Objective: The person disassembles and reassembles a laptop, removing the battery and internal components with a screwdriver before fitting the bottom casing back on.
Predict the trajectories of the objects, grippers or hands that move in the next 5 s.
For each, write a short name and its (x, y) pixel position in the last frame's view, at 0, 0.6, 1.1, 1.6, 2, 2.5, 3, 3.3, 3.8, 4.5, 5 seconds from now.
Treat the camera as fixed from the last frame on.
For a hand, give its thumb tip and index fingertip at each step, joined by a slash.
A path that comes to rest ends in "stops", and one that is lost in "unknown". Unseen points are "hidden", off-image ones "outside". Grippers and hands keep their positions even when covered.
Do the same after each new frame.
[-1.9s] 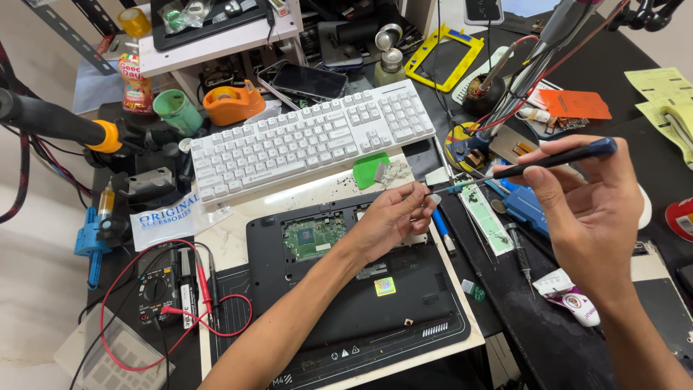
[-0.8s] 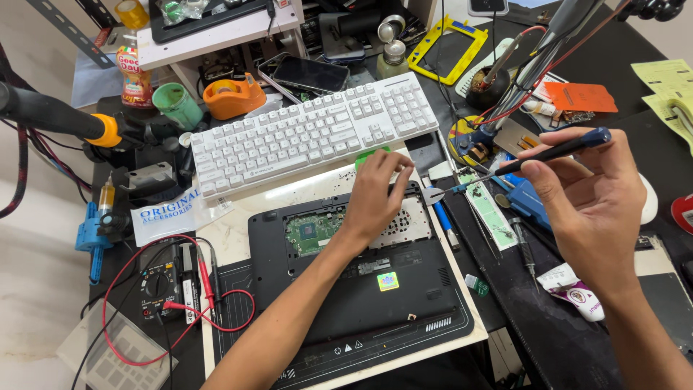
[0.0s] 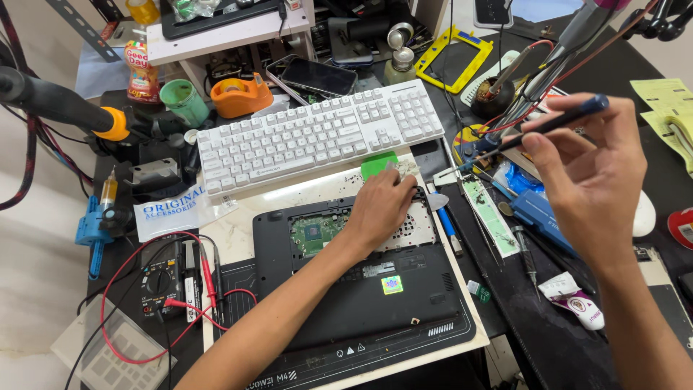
dark blue precision screwdriver: (524, 138) (485, 128) (450, 145) (439, 148) (445, 149) (435, 151) (435, 151) (438, 152) stops
left hand: (412, 193)/(410, 185) (410, 197)/(411, 188) (409, 194)/(409, 188) (408, 193)/(411, 185) (408, 194)/(411, 186) (408, 195)/(409, 188) (410, 195)/(409, 189) (409, 195)/(408, 189) (408, 195)/(410, 187) (384, 192)/(399, 181) (396, 191)/(403, 180)
right hand: (528, 134)/(560, 108) (478, 137)/(517, 101) (449, 147)/(477, 111) (436, 133)/(461, 108) (439, 135)/(467, 112) (440, 136)/(456, 117) (440, 133)/(458, 117) (436, 142)/(466, 123) (442, 140)/(471, 120) (445, 145)/(465, 127) (448, 151)/(467, 128)

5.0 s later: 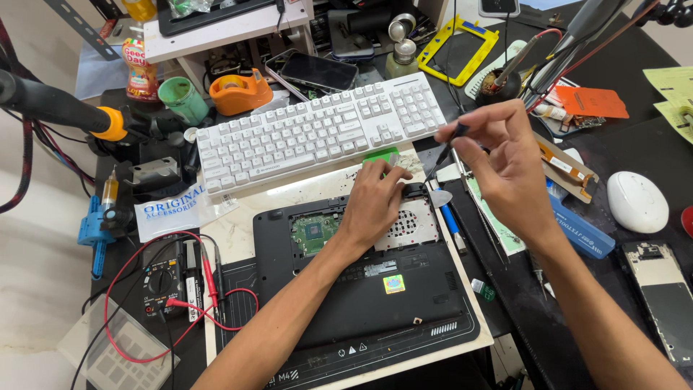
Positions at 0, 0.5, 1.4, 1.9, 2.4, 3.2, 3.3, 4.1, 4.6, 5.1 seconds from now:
dark blue precision screwdriver: (445, 152) (447, 153) (511, 116) (660, 107) (661, 113) (673, 104) (672, 103) (655, 98) (593, 103) (503, 136)
left hand: (399, 189)/(407, 178) (409, 194)/(409, 185) (419, 190)/(408, 186) (458, 195)/(455, 187) (495, 211)/(501, 201) (474, 194)/(495, 187) (471, 192)/(491, 187) (481, 199)/(488, 190) (456, 193)/(455, 186) (427, 195)/(422, 187)
right hand: (452, 149)/(473, 125) (450, 147)/(473, 123) (528, 105)/(569, 76) outside outside/(674, 90) outside outside (681, 70)/outside (614, 79)/(658, 38) (532, 114)/(567, 79)

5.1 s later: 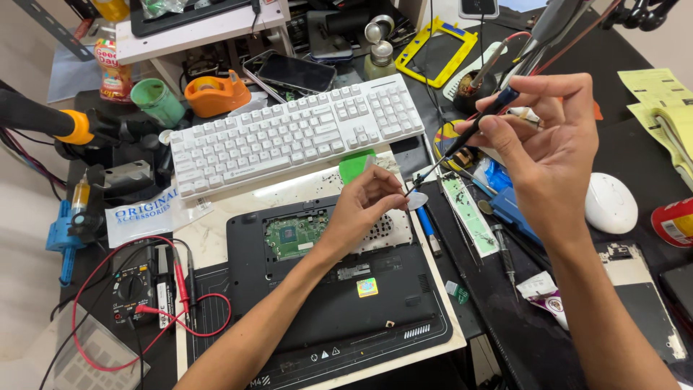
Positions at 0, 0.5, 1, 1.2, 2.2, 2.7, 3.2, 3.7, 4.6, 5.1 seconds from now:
dark blue precision screwdriver: (462, 140) (464, 136) (463, 141) (447, 144) (417, 152) (403, 154) (405, 152) (401, 150) (583, 93) (585, 90)
left hand: (400, 198)/(395, 189) (395, 196)/(391, 191) (399, 200)/(394, 193) (402, 202)/(397, 182) (379, 200)/(386, 190) (377, 200)/(384, 192) (379, 199)/(385, 191) (382, 197)/(385, 189) (460, 197)/(465, 192) (465, 198)/(470, 190)
right hand: (488, 118)/(519, 83) (496, 110)/(531, 79) (489, 113)/(529, 94) (472, 126)/(499, 103) (434, 138)/(451, 120) (398, 130)/(420, 113) (403, 130)/(422, 113) (404, 134)/(420, 115) (613, 65)/(624, 53) (609, 68)/(675, 11)

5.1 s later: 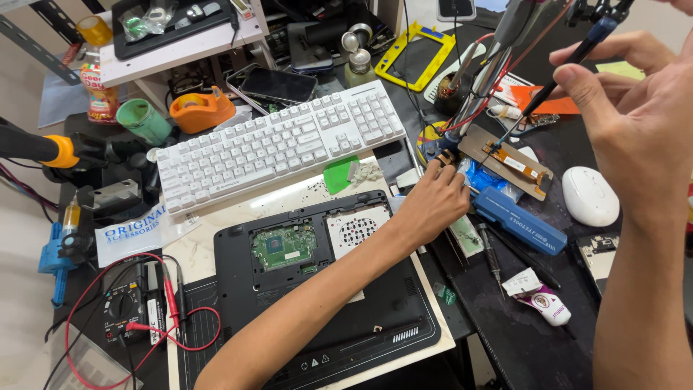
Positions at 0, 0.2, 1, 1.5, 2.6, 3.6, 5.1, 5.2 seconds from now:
dark blue precision screwdriver: (544, 94) (537, 95) (533, 94) (537, 88) (487, 108) (160, 216) (153, 220) (146, 220)
left hand: (445, 201)/(450, 193) (453, 202)/(453, 190) (450, 164)/(454, 158) (446, 160)/(452, 153) (363, 187)/(374, 180) (225, 259)/(211, 241) stops
right hand: (565, 72)/(622, 14) (560, 77)/(620, 18) (562, 73)/(611, 28) (572, 70)/(599, 38) (515, 96)/(549, 54) (171, 201)/(152, 175) (137, 207)/(137, 187) (137, 206)/(136, 188)

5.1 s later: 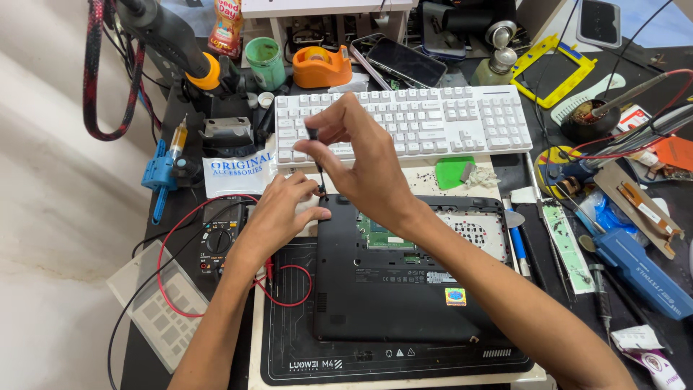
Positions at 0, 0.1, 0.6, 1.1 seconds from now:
dark blue precision screwdriver: (318, 160) (313, 159) (323, 159) (399, 156)
right hand: (306, 144)/(317, 123) (307, 143)/(317, 124) (315, 142)/(321, 121) (407, 153)/(413, 116)

